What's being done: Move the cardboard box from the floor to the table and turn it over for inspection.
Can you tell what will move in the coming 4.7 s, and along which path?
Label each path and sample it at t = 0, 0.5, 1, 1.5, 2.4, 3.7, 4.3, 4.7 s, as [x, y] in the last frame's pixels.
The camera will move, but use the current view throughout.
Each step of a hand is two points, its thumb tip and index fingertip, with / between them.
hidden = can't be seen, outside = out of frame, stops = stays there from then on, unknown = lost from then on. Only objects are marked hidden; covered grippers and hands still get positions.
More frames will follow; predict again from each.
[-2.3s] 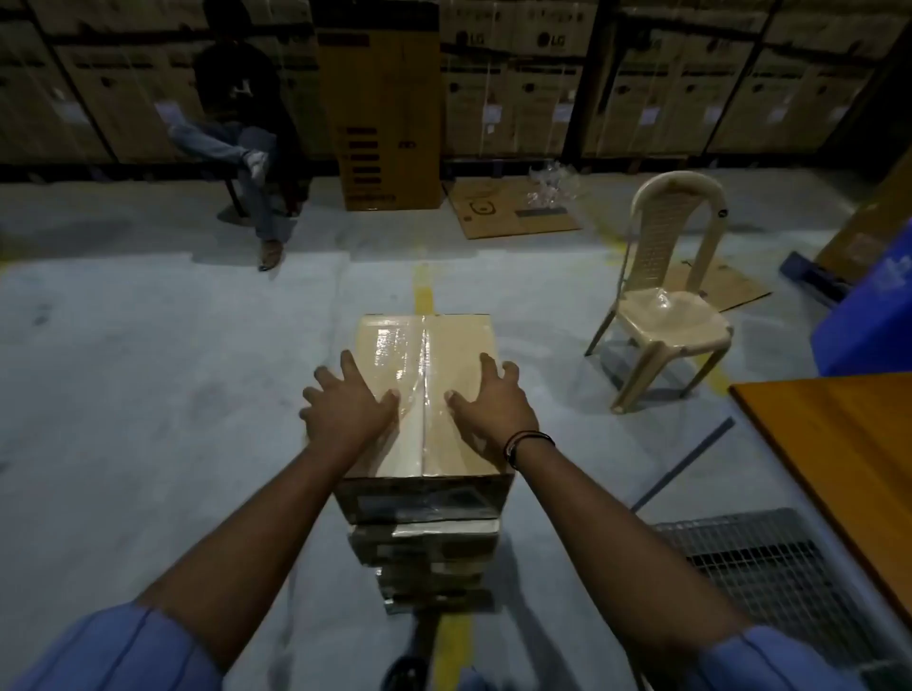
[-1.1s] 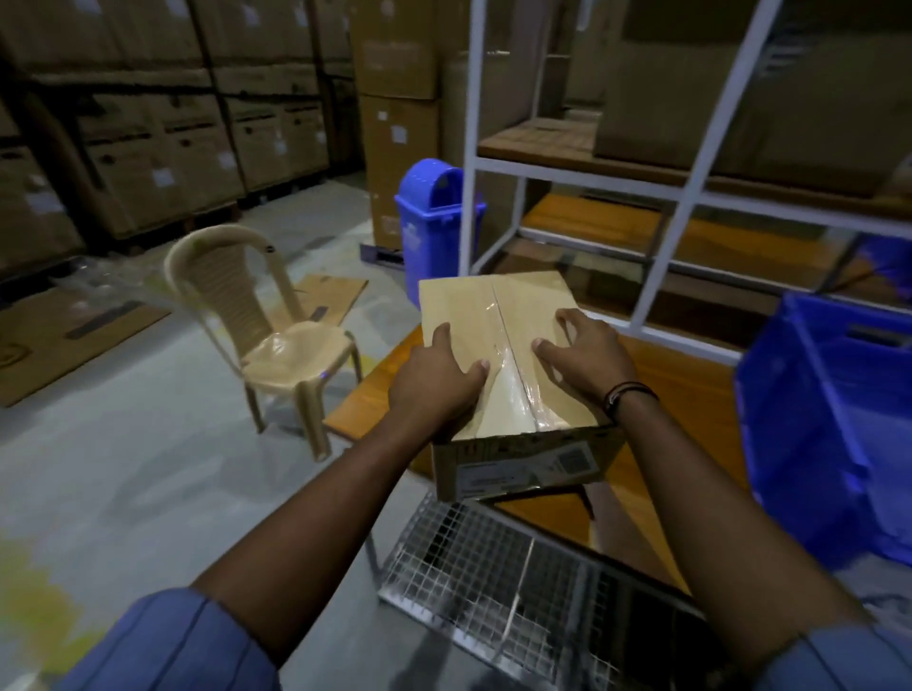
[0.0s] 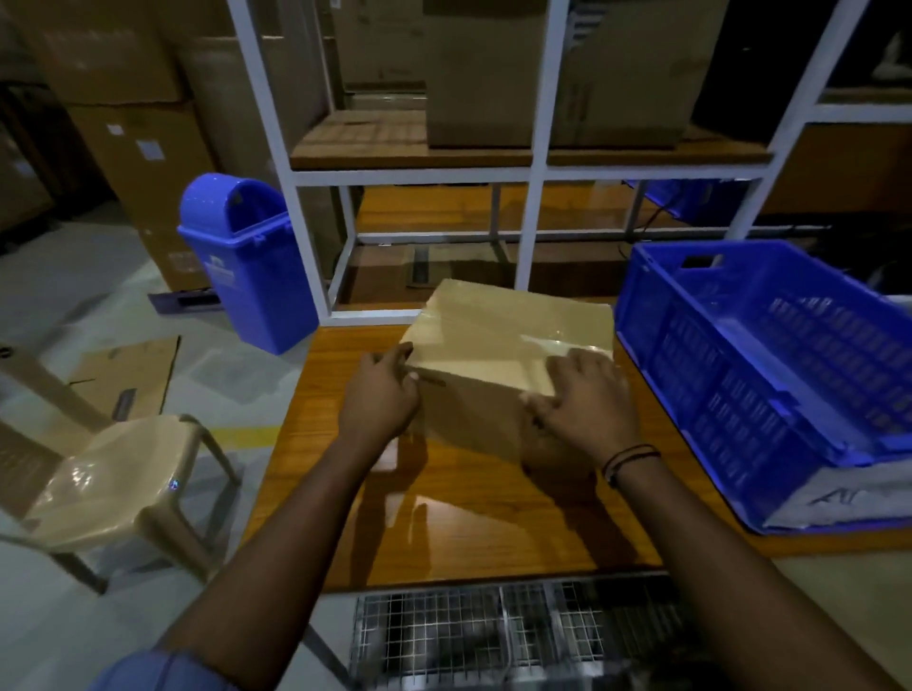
PICO cardboard box with a hole: [506, 370] [537, 370] [536, 365] [558, 392] [559, 372] [552, 377] [550, 343] [552, 352]
left hand: [420, 370]/[412, 341] [424, 331]/[423, 294] [453, 344]/[430, 312] [449, 351]/[436, 302] [469, 344]/[435, 307] [447, 327]/[437, 294] [478, 394]/[449, 382] [465, 395]/[446, 377]
right hand: [529, 392]/[553, 367] [631, 320]/[652, 293] [611, 318]/[614, 310] [641, 299]/[641, 281] [640, 312]/[664, 287] [626, 353]/[641, 350] [593, 330]/[603, 291] [610, 355]/[657, 326]

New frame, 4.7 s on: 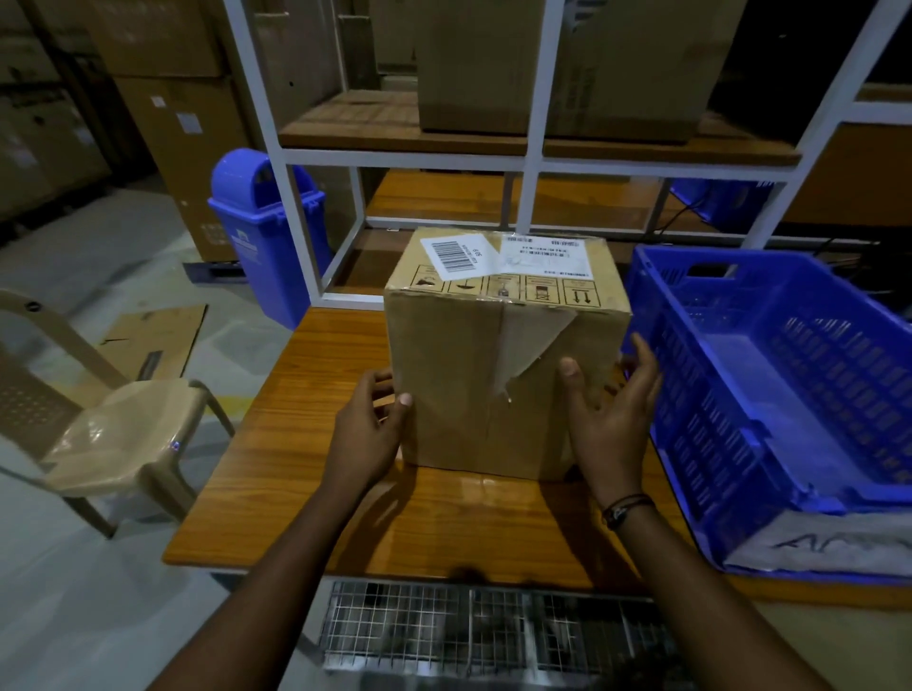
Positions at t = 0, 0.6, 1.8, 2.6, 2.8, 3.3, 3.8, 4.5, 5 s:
PICO cardboard box with a hole: [504, 353] [509, 386] [504, 398] [490, 374] [491, 375] [491, 374] [490, 377] [507, 373] [521, 359]
left hand: [410, 390]/[398, 369] [386, 307]/[424, 300] [453, 370]/[437, 336] [455, 344]/[442, 310] [456, 342]/[442, 309] [458, 342]/[443, 309] [438, 329]/[428, 341] [425, 295]/[410, 287] [451, 289]/[413, 249]
right hand: [560, 363]/[620, 336] [653, 290]/[615, 294] [414, 448]/[458, 367] [475, 356]/[488, 323] [475, 355]/[507, 318] [480, 356]/[513, 319] [522, 340]/[537, 351] [596, 297]/[613, 302] [472, 311]/[504, 259]

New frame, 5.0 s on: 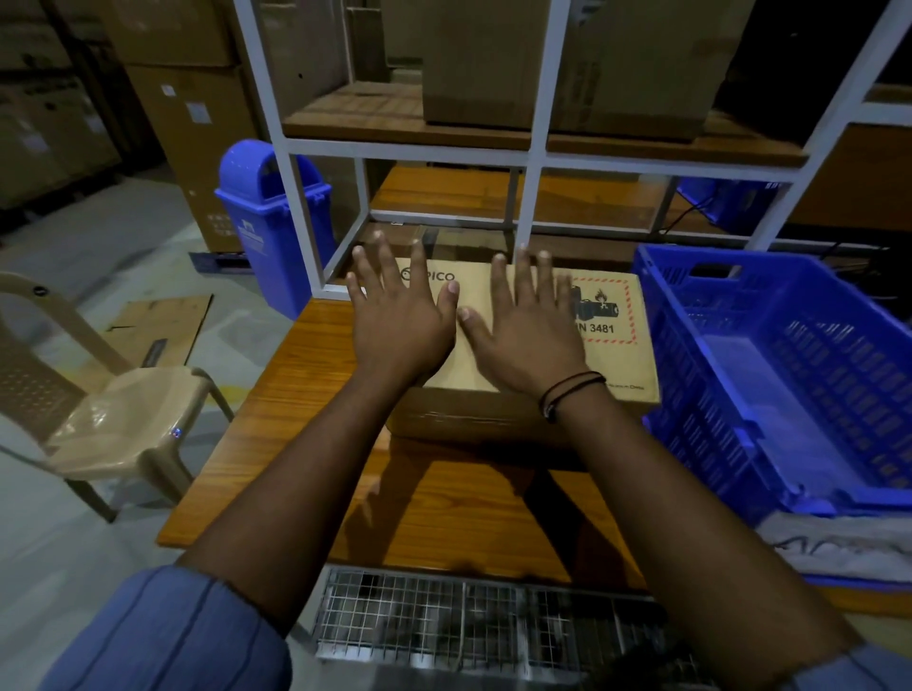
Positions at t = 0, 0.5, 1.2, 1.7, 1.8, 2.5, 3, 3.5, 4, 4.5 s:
PICO cardboard box with a hole: [516, 353] [516, 350] [513, 350] [504, 350] [506, 352] [488, 366] [494, 346] [492, 345] [490, 350] [485, 351]
left hand: [448, 281]/[411, 240] [448, 279]/[412, 238] [449, 278]/[413, 239] [453, 279]/[420, 237] [456, 280]/[422, 237] [423, 306]/[363, 269] [448, 332]/[421, 291] [449, 330]/[423, 289] [453, 330]/[424, 289] [432, 336]/[398, 306]
right hand: [468, 303]/[502, 252] [467, 303]/[491, 253] [511, 301]/[539, 254] [546, 299]/[578, 255] [558, 295]/[605, 257] [580, 313]/[623, 294] [459, 344]/[480, 305] [473, 341]/[493, 303] [489, 344]/[517, 303] [541, 354]/[567, 330]

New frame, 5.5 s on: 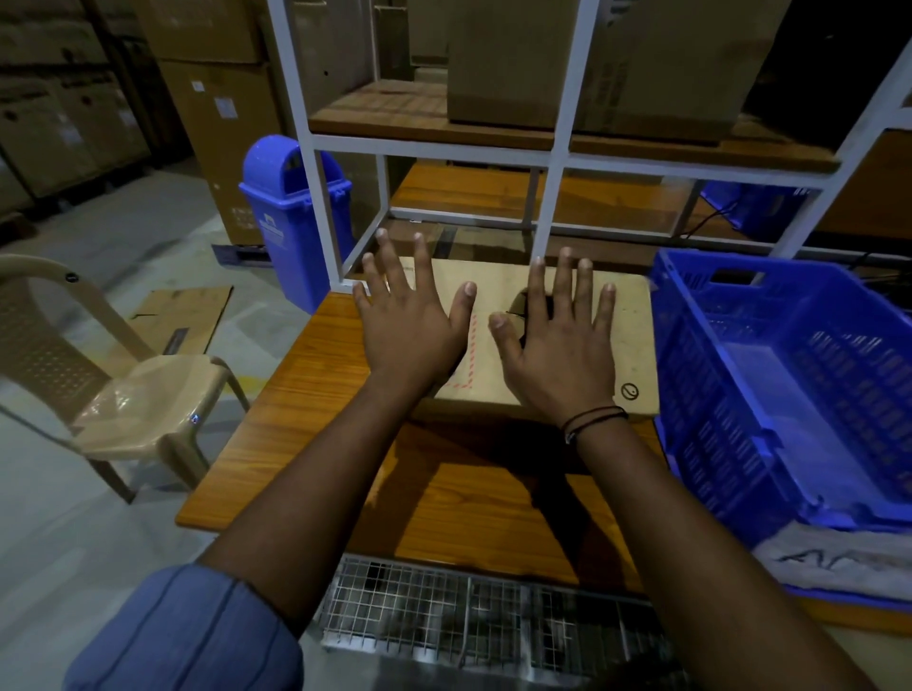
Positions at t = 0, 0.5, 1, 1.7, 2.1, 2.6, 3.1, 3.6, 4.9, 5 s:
PICO cardboard box with a hole: [519, 342] [520, 339] [518, 336] [518, 351] [521, 351] [518, 354] [505, 371] [518, 355] [482, 341] [475, 339]
left hand: [463, 282]/[411, 237] [477, 287]/[423, 227] [409, 263]/[386, 258] [475, 344]/[445, 294] [473, 338]/[447, 293] [470, 333]/[445, 293] [437, 334]/[427, 331] [466, 289]/[436, 257] [403, 276]/[390, 250] [394, 271]/[379, 239]
right hand: [500, 312]/[547, 260] [532, 305]/[576, 257] [645, 306]/[667, 301] [535, 335]/[576, 299] [484, 350]/[503, 309] [510, 346]/[539, 308] [565, 348]/[604, 338] [578, 288]/[624, 264] [615, 320]/[583, 333] [607, 318]/[579, 329]

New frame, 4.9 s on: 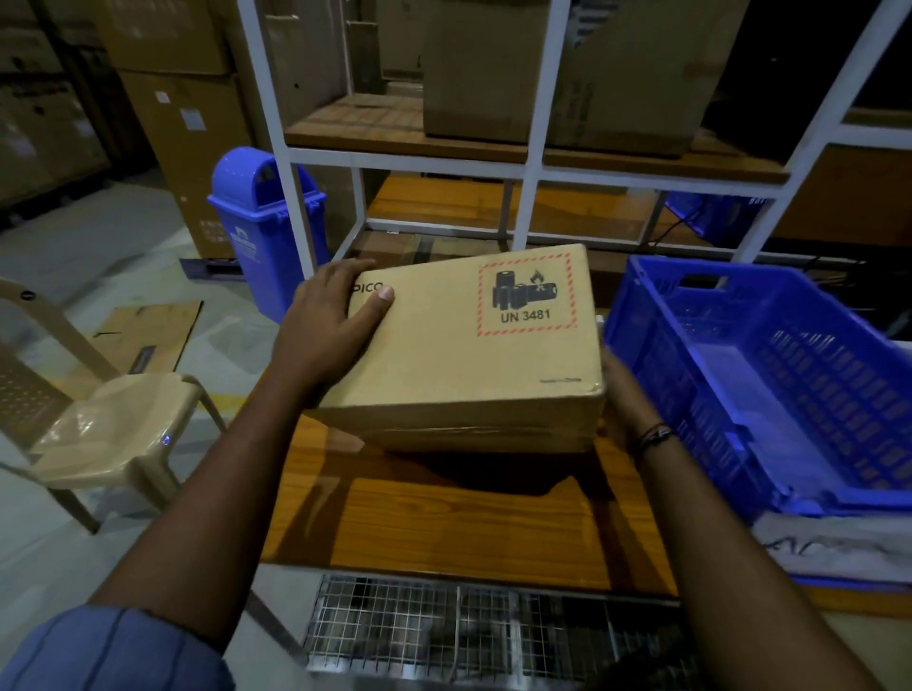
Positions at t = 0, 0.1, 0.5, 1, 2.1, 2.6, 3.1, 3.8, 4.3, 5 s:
PICO cardboard box with a hole: [467, 349] [460, 347] [513, 330] [506, 327] [507, 320] [492, 306] [506, 334] [501, 336] [490, 322] [479, 344]
left hand: [388, 287]/[373, 261] [379, 282]/[362, 251] [425, 236]/[447, 250] [464, 262]/[430, 207] [397, 244]/[431, 253] [385, 284]/[421, 289] [438, 275]/[424, 244] [462, 305]/[412, 255] [422, 255]/[411, 254] [389, 325]/[401, 323]
right hand: [594, 324]/[564, 338] [587, 323]/[559, 334] [561, 274]/[622, 246] [479, 268]/[512, 214] [557, 353]/[583, 323] [577, 329]/[594, 303] [588, 287]/[602, 261] [537, 302]/[607, 251] [601, 290]/[577, 289] [583, 321]/[552, 333]

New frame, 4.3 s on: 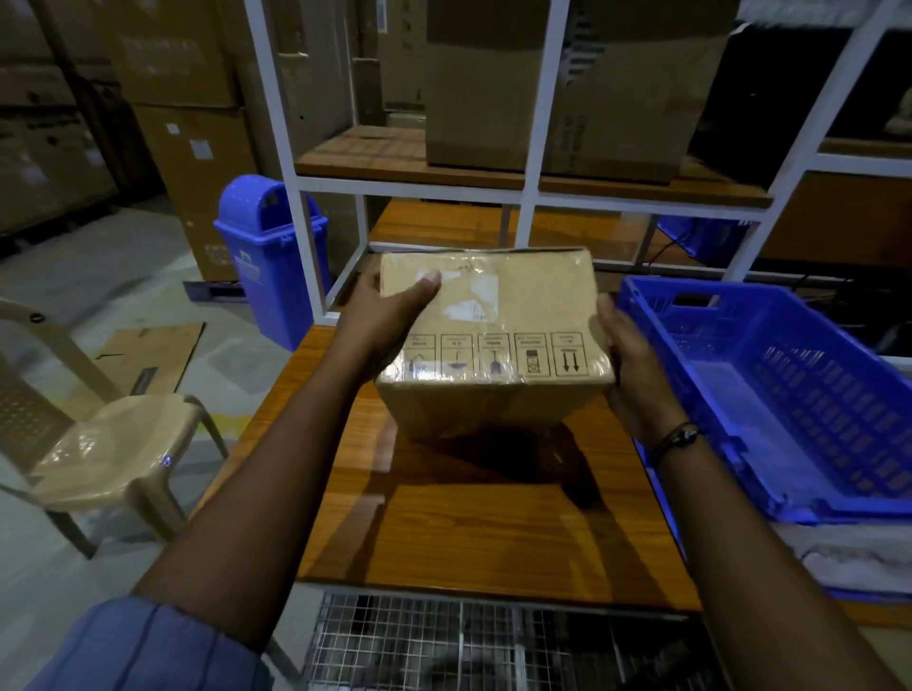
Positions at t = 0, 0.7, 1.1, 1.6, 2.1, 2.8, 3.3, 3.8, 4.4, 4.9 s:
PICO cardboard box with a hole: [492, 339] [482, 360] [509, 357] [515, 351] [498, 365] [512, 360] [601, 272] [836, 248] [845, 258] [799, 277]
left hand: [427, 276]/[416, 275] [395, 343]/[406, 341] [402, 356]/[412, 389] [381, 379]/[404, 391] [402, 344]/[430, 348] [403, 405]/[412, 400] [504, 321]/[491, 282] [713, 280]/[686, 222] [824, 269]/[771, 195] [783, 271]/[740, 217]
right hand: [596, 307]/[574, 307] [580, 337]/[551, 349] [518, 403]/[557, 392] [457, 439]/[485, 356] [547, 382]/[597, 313] [501, 396]/[521, 320] [678, 290]/[739, 215] outside outside [879, 239]/[881, 226]

